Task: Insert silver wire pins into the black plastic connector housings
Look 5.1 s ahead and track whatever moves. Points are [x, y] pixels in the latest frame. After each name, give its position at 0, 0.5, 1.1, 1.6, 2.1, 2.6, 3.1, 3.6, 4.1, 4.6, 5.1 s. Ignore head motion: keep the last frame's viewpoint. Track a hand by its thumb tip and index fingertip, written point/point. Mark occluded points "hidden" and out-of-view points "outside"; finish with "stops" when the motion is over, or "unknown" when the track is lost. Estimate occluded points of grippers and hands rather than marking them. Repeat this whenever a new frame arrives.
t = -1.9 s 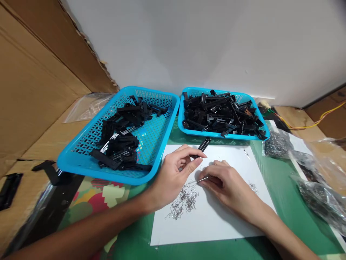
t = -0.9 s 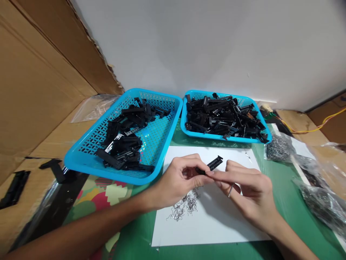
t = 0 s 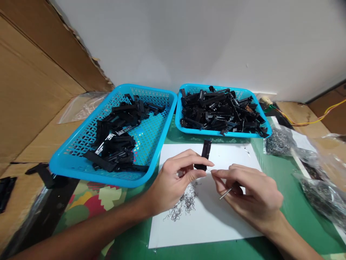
black plastic connector housing: [205, 155] [209, 161] [211, 165] [218, 169] [213, 169] [212, 170] [207, 174] [204, 172] [211, 163] hidden hidden
thin metal pick tool: [225, 194] [222, 195] [225, 195] hidden hidden hidden [224, 158] [219, 164] [218, 158] [231, 101] hidden
left hand: [209, 172]/[214, 166] [208, 176]/[197, 165] [213, 182]/[202, 165] [211, 180]/[207, 180] [210, 177]/[207, 171] [205, 177]/[206, 174] [205, 178]/[205, 178] [205, 176]/[205, 176] [202, 164]/[199, 163] [197, 167]/[193, 152] [190, 169]/[198, 169]
right hand: [222, 178]/[214, 183] [221, 181]/[217, 193] [217, 185]/[219, 194] [216, 186]/[212, 189] [220, 175]/[213, 178] [226, 163]/[216, 161] [214, 166]/[213, 171] [213, 169]/[211, 174] [226, 157]/[221, 158] [226, 104]/[225, 107] [149, 116]/[150, 107]

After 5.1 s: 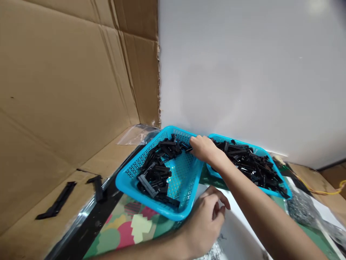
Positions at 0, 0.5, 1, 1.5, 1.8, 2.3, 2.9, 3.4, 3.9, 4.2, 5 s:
black plastic connector housing: [189, 149] [230, 164] [224, 184] [223, 186] [221, 180] [229, 188] [230, 191] [236, 199] [242, 205] [244, 208] [246, 210]
thin metal pick tool: hidden hidden hidden [233, 210] [245, 205] [257, 211] [260, 216] [272, 234] [268, 251] [277, 256] [267, 243]
left hand: [222, 209]/[231, 211] [216, 185]/[227, 191] [229, 189]/[230, 197] [228, 192]/[222, 179] [229, 192]/[230, 202] [241, 208]/[237, 216] [241, 211]/[237, 218] [241, 209]/[234, 185] [247, 220]/[242, 186] [248, 224]/[244, 190] [239, 206]/[249, 202]
right hand: [189, 150]/[190, 143] [216, 169]/[223, 169] [241, 203]/[239, 202] [232, 211]/[229, 213] [239, 205]/[239, 212] [242, 209]/[240, 216] [243, 212]/[241, 218] [252, 218]/[256, 227] [252, 229]/[253, 240] [250, 233]/[262, 251] [252, 222]/[246, 223]

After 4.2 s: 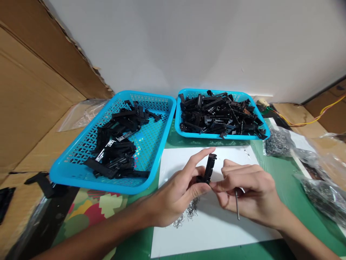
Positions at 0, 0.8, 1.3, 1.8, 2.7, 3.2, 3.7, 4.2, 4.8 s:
black plastic connector housing: [209, 168] [211, 170] [205, 172] [210, 172] [204, 177] [208, 158] [202, 149] [204, 151] [210, 159]
thin metal pick tool: [237, 205] [228, 197] [224, 185] [228, 156] [218, 164] [228, 169] [237, 173] [259, 171] [240, 168]
left hand: [211, 184]/[211, 149] [201, 170]/[218, 159] [208, 175]/[206, 171] [207, 179]/[208, 176] [204, 179]/[210, 178] [204, 165]/[201, 161] [199, 160]/[200, 160] [202, 162]/[203, 161] [206, 173]/[219, 174]
right hand: [214, 191]/[223, 204] [216, 180]/[208, 184] [214, 175]/[212, 181] [217, 163]/[212, 161] [209, 171]/[209, 175] [254, 155]/[245, 159] [239, 175]/[237, 176] [255, 173]/[256, 179] [237, 168]/[238, 175]

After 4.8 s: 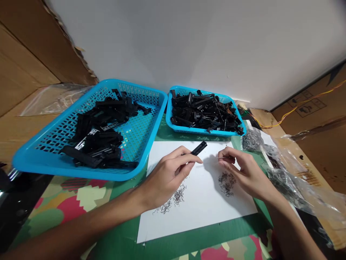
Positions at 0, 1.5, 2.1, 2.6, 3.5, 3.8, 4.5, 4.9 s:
black plastic connector housing: [197, 150] [196, 151] [198, 154] [197, 153] [195, 157] [197, 160] stops
thin metal pick tool: [222, 159] [233, 157] [224, 160] [214, 163] [221, 160] [218, 159] [215, 160] [212, 165]
left hand: [193, 163]/[204, 164] [193, 164]/[202, 165] [197, 165]/[199, 176] [197, 163]/[196, 176] [197, 166]/[196, 163] [195, 166]/[195, 171] [194, 167]/[196, 173] [192, 169]/[195, 175]
right hand: [219, 159]/[220, 165] [226, 161]/[229, 167] [200, 165]/[202, 170] [201, 162]/[201, 168] [208, 155]/[208, 159] [206, 156]/[210, 161] [205, 157]/[208, 163] [204, 159]/[208, 165]

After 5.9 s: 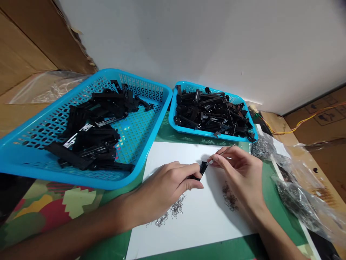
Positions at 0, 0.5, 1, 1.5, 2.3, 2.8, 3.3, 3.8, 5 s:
black plastic connector housing: [202, 169] [202, 169] [202, 169] [200, 164] [203, 103] hidden hidden hidden hidden
black plastic connector housing: [145, 105] [145, 105] [145, 105] [145, 105] [145, 105] [148, 105] [199, 161] [195, 151] [199, 157]
thin metal pick tool: [223, 158] [221, 154] [223, 152] [213, 132] [197, 97] [200, 133] [203, 171] [212, 158] [216, 183]
left hand: [202, 182]/[201, 185] [195, 180]/[198, 188] [198, 179]/[199, 188] [197, 174]/[197, 176] [170, 177]/[185, 173] [176, 180]/[187, 176] [197, 165]/[205, 165] [198, 163]/[196, 173] [202, 172]/[200, 179]
right hand: [215, 156]/[217, 160] [210, 160]/[212, 164] [210, 159]/[212, 164] [223, 157]/[213, 152] [189, 97]/[189, 98] [144, 110]/[144, 108] [204, 175]/[203, 177] [218, 153]/[216, 155] [203, 178]/[198, 178]

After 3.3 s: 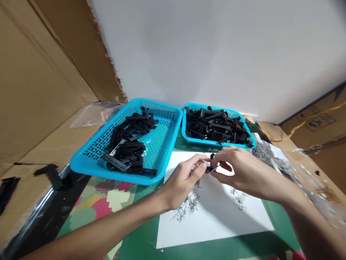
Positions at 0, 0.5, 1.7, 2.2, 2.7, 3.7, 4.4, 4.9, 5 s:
black plastic connector housing: [210, 163] [206, 156] [210, 160] [205, 157] [210, 173] stops
thin metal pick tool: [214, 169] [221, 162] [225, 176] [221, 174] [224, 170] [222, 176] [222, 175] [235, 157] [228, 160]
left hand: [209, 162]/[215, 165] [210, 162]/[209, 172] [214, 168]/[212, 175] [209, 163]/[208, 173] [214, 179]/[215, 179] stops
right hand: [215, 172]/[215, 174] [225, 157]/[224, 159] [215, 173]/[211, 174] [210, 166]/[208, 171] [221, 169]/[221, 176] [218, 171]/[220, 177] [217, 168]/[219, 177] [230, 159]/[226, 161] [229, 156]/[228, 161]

